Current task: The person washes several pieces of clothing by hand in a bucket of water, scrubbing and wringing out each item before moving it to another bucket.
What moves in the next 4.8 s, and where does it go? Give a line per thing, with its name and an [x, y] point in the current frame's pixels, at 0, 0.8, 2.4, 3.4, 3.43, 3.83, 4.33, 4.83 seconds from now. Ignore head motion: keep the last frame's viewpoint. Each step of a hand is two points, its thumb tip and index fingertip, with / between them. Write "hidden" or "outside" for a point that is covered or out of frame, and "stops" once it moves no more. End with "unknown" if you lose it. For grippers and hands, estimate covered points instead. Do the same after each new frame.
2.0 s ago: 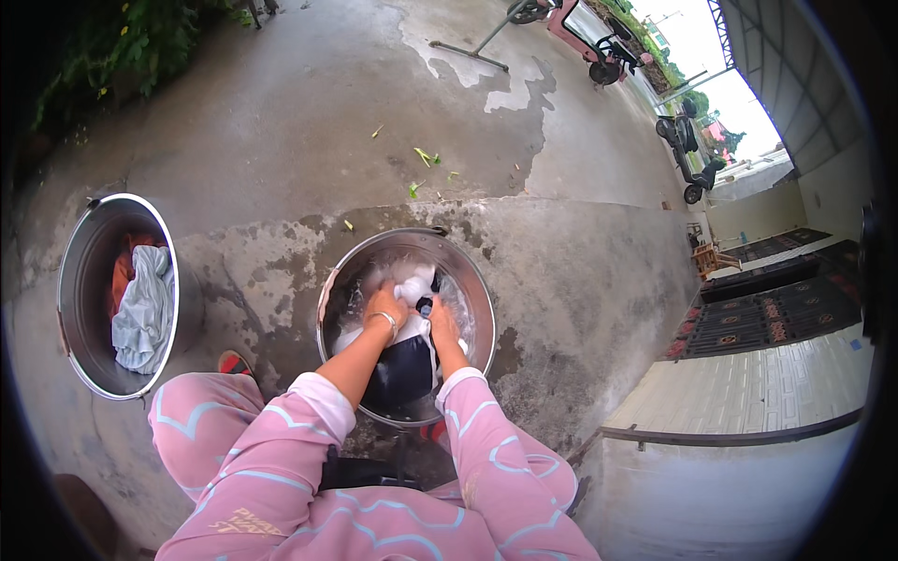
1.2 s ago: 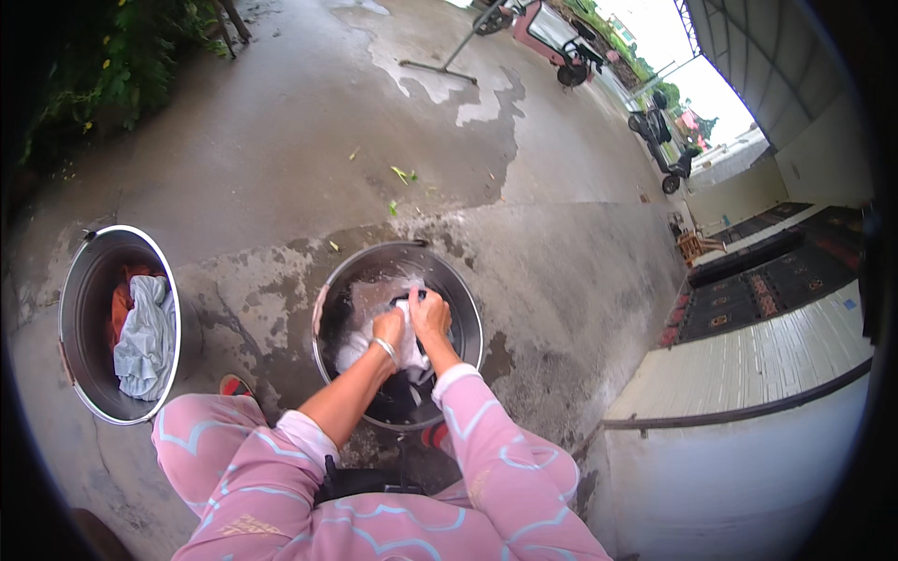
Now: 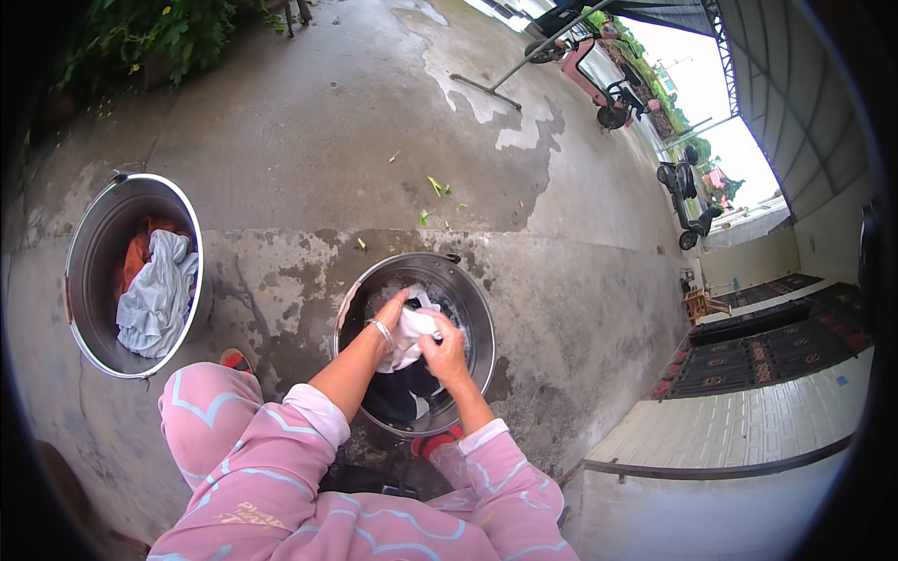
white and navy shorts: [408, 345] [410, 351] [413, 356] [416, 356] [415, 354] [433, 360] [402, 349] [408, 346]
left hand: [415, 293]/[430, 312] [422, 313]/[430, 322] [420, 311]/[425, 318] [410, 323]/[424, 315] [407, 320]/[421, 313] [418, 294]/[425, 294] [425, 277]/[431, 278] [372, 249]/[379, 243]
right hand: [423, 334]/[424, 319] [437, 306]/[436, 317] [474, 321]/[472, 332] [462, 333]/[451, 330] [471, 330]/[460, 326] [494, 322]/[485, 329] [403, 357]/[418, 323] [483, 336]/[476, 342]

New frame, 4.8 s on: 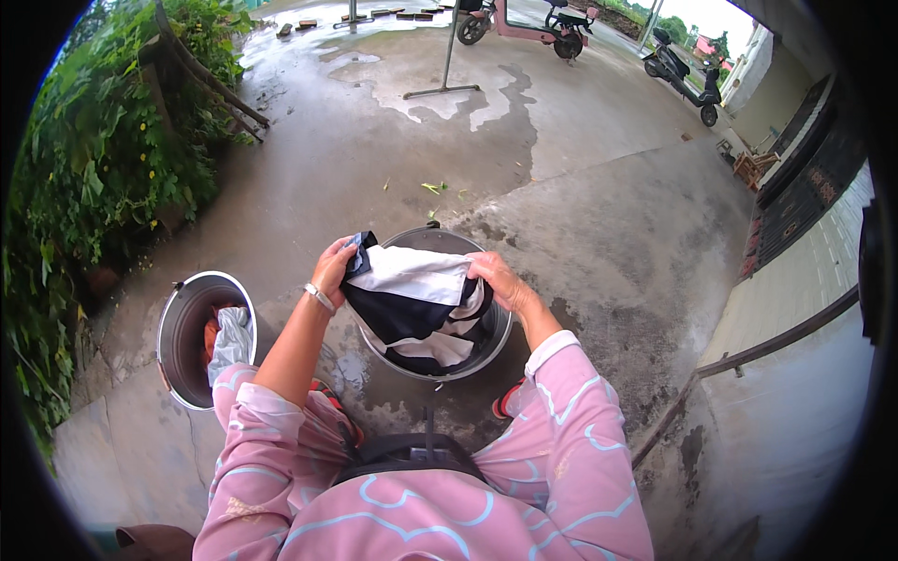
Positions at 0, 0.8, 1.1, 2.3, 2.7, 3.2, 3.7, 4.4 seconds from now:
white and navy shorts: [414, 302] [426, 299] [425, 289] [416, 329] [430, 322] [428, 320] [435, 325] [435, 313]
left hand: [357, 243]/[362, 238] [383, 254]/[398, 248] [373, 250]/[385, 249] [432, 295]/[441, 299] [444, 300]/[453, 303] [441, 291]/[451, 296] [416, 298]/[417, 306] [445, 295]/[454, 297]
right hand: [469, 268]/[467, 275] [455, 317]/[450, 293] [472, 271]/[458, 262] [437, 300]/[439, 295] [441, 280]/[450, 290] [433, 288]/[441, 299] [444, 302]/[455, 293] [439, 295]/[445, 299]

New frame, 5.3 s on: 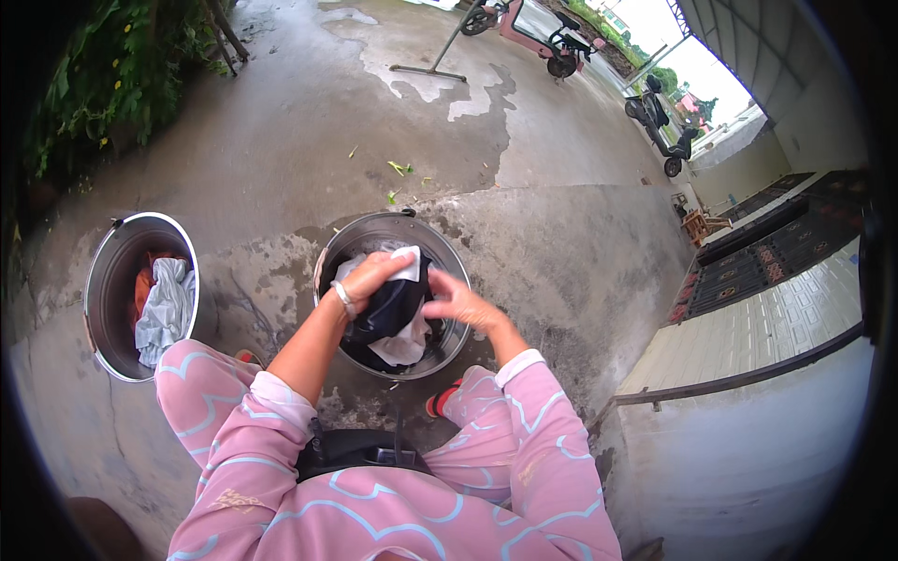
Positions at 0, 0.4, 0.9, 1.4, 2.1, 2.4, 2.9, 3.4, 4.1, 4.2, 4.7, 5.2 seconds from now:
white and navy shorts: [390, 304] [394, 298] [407, 295] [412, 293] [387, 312] [392, 309] [379, 299] [400, 306] [395, 312] [393, 314] [395, 316] [382, 303]
left hand: [412, 256]/[420, 267] [352, 234]/[372, 242] [378, 253]/[388, 261] [380, 275]/[390, 270] [396, 311]/[375, 284] [383, 296]/[374, 288] [382, 275]/[393, 281] [390, 284]/[397, 269] [390, 286]/[384, 284] [394, 302]/[382, 300] [392, 284]/[397, 286] [400, 278]/[410, 287]
right hand: [426, 306]/[425, 273] [452, 288]/[439, 279] [481, 257]/[464, 246] [471, 265]/[455, 251] [405, 301]/[417, 300] [415, 302]/[426, 302] [369, 292]/[378, 283] [450, 264]/[432, 264] [421, 286]/[427, 283] [412, 308]/[419, 305] [428, 280]/[433, 277] [403, 271]/[408, 284]

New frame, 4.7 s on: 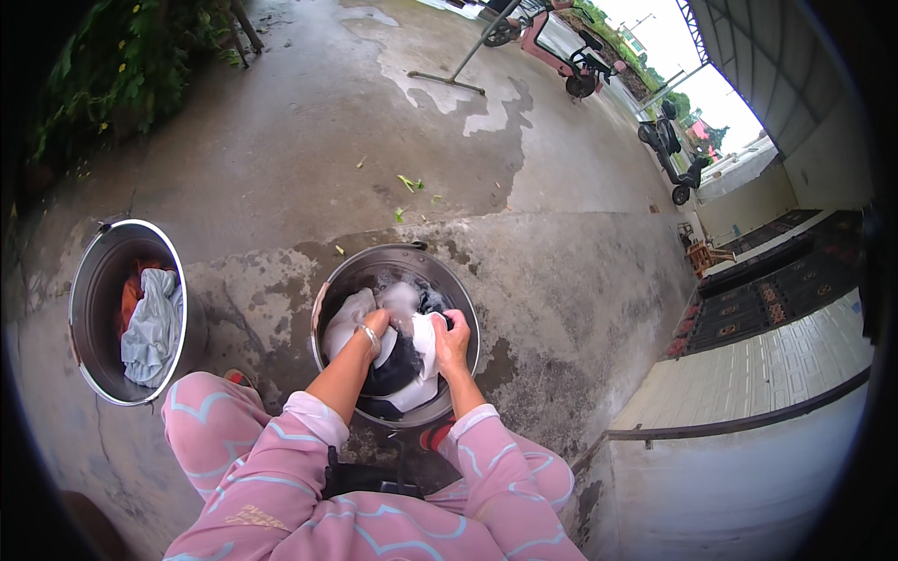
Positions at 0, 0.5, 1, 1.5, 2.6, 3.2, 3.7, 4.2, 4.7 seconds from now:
white and navy shorts: [397, 351] [385, 338] [388, 333] [397, 343] [396, 341] [387, 338] [411, 347] [422, 354] [397, 352]
left hand: [397, 316]/[402, 317] [406, 312]/[416, 321] [395, 301]/[399, 315] [420, 313]/[430, 321] [424, 319]/[431, 328] [401, 305]/[406, 322] [396, 293]/[405, 299] [450, 341]/[443, 304] [416, 305]/[425, 311]
right hand: [437, 318]/[442, 314] [412, 309]/[415, 322] [385, 322]/[390, 333] [436, 303]/[438, 316] [429, 307]/[433, 320] [396, 327]/[405, 339] [481, 317]/[472, 316] [465, 319]/[457, 307] [404, 359]/[406, 337]

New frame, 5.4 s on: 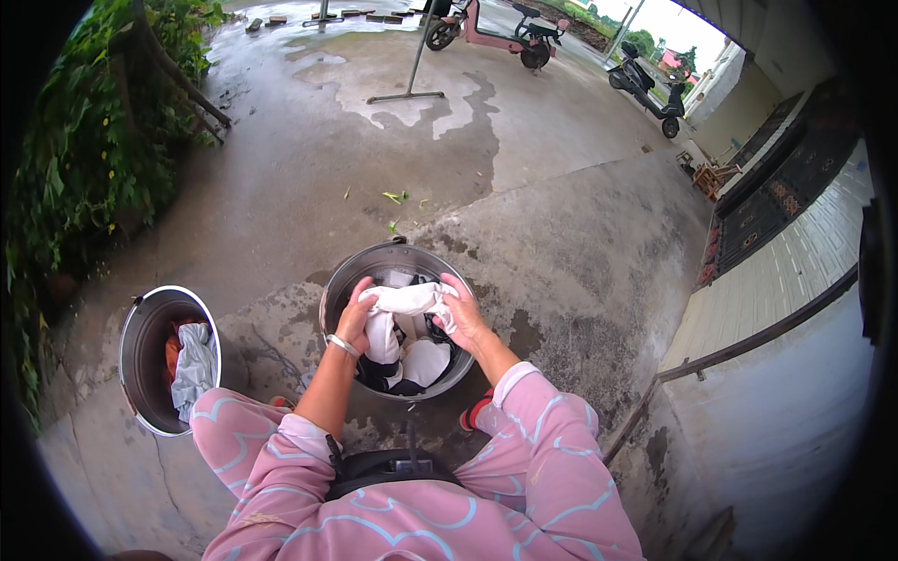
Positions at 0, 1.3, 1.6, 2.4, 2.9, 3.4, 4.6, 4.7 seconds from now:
white and navy shorts: [404, 323] [401, 335] [397, 345] [401, 331] [398, 329] [414, 311] [395, 315] [401, 314]
left hand: [376, 296]/[382, 285] [409, 300]/[413, 303] [396, 324]/[396, 324] [425, 294]/[435, 303] [394, 305]/[395, 296] [385, 351]/[376, 314] [382, 311]/[385, 289] [382, 323]/[385, 293]
right hand: [441, 293]/[437, 282] [430, 295]/[435, 297] [419, 327]/[423, 320] [438, 291]/[443, 296] [411, 338]/[413, 330] [455, 265]/[453, 274] [432, 286]/[427, 290] [433, 283]/[427, 287]

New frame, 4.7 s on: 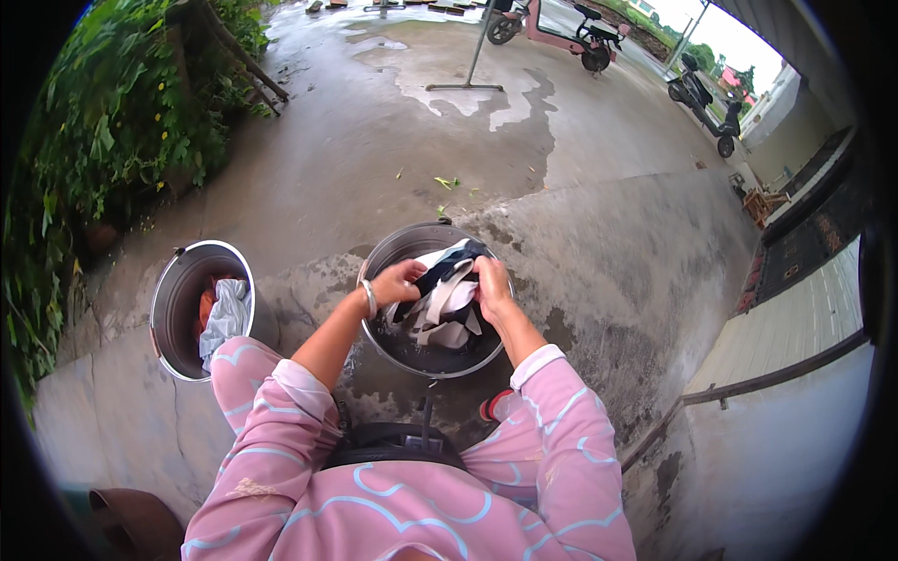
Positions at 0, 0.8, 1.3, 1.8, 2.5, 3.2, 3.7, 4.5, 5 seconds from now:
white and navy shorts: [441, 292] [435, 298] [438, 301] [454, 274] [451, 273] [456, 292] [454, 289] [469, 282] [471, 251]
left hand: [420, 298]/[427, 270] [422, 269]/[432, 268] [394, 256]/[399, 263] [368, 238]/[376, 244] [395, 213]/[406, 215] [440, 296]/[445, 263] [434, 268]/[443, 271] [417, 301]/[421, 290] [410, 195]/[413, 192]
right hand: [475, 265]/[470, 268] [436, 321]/[441, 302] [490, 263]/[489, 275] [555, 240]/[547, 227] [518, 243]/[514, 238] [481, 258]/[478, 252] [482, 252]/[526, 219] [504, 226]/[505, 226] [574, 199]/[572, 192]

